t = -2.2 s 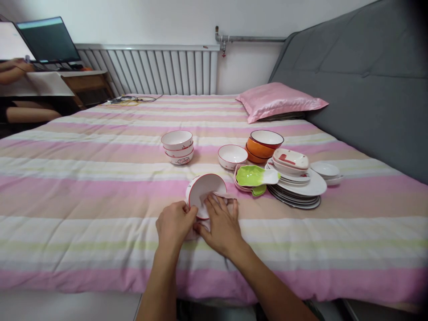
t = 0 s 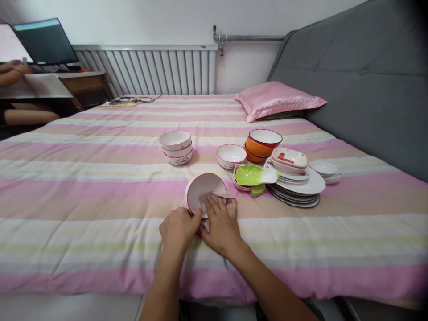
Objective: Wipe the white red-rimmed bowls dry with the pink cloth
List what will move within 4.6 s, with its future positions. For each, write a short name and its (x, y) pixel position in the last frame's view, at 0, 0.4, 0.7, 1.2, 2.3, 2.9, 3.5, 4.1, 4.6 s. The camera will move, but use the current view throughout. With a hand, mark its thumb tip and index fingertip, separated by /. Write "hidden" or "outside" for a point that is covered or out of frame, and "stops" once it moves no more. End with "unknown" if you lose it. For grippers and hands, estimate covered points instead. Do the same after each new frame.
left hand: (199, 209)/(191, 221) (198, 211)/(192, 219) (191, 210)/(188, 219) (191, 209)/(187, 219) (192, 208)/(188, 220) stops

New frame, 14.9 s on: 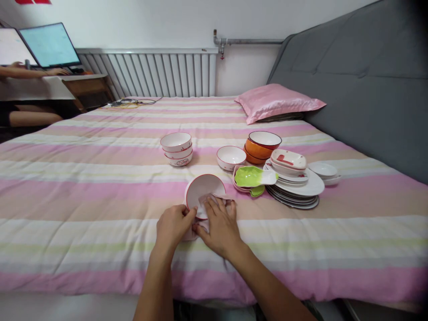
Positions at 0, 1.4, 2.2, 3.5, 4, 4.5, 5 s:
pink cloth: (209, 202) hidden hidden (209, 201) (209, 202) (208, 205) (209, 214)

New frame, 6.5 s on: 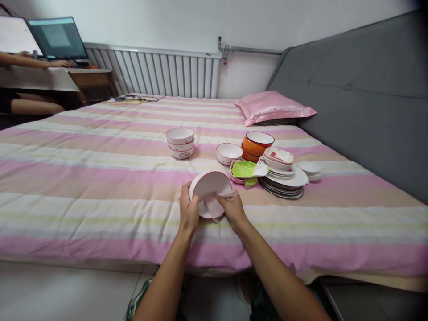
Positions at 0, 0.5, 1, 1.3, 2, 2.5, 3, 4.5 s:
white red-rimmed bowl: (211, 193) (211, 196) (211, 187) (212, 187) (210, 194) (212, 195) (215, 186) (214, 186)
pink cloth: (215, 203) (216, 203) (218, 200) (213, 201) (216, 202) (218, 203) (220, 199) (222, 188)
left hand: (197, 197)/(196, 184) (207, 201)/(197, 180) (213, 194)/(199, 181) (210, 196)/(197, 178) (204, 199)/(200, 178) (206, 201)/(198, 176) (221, 199)/(204, 177) (220, 201)/(197, 173)
right hand: (216, 195)/(217, 184) (217, 190)/(219, 187) (213, 192)/(217, 184) (215, 188)/(218, 181) (218, 186)/(218, 178) (219, 187)/(219, 179) (220, 186)/(223, 178) (215, 190)/(217, 184)

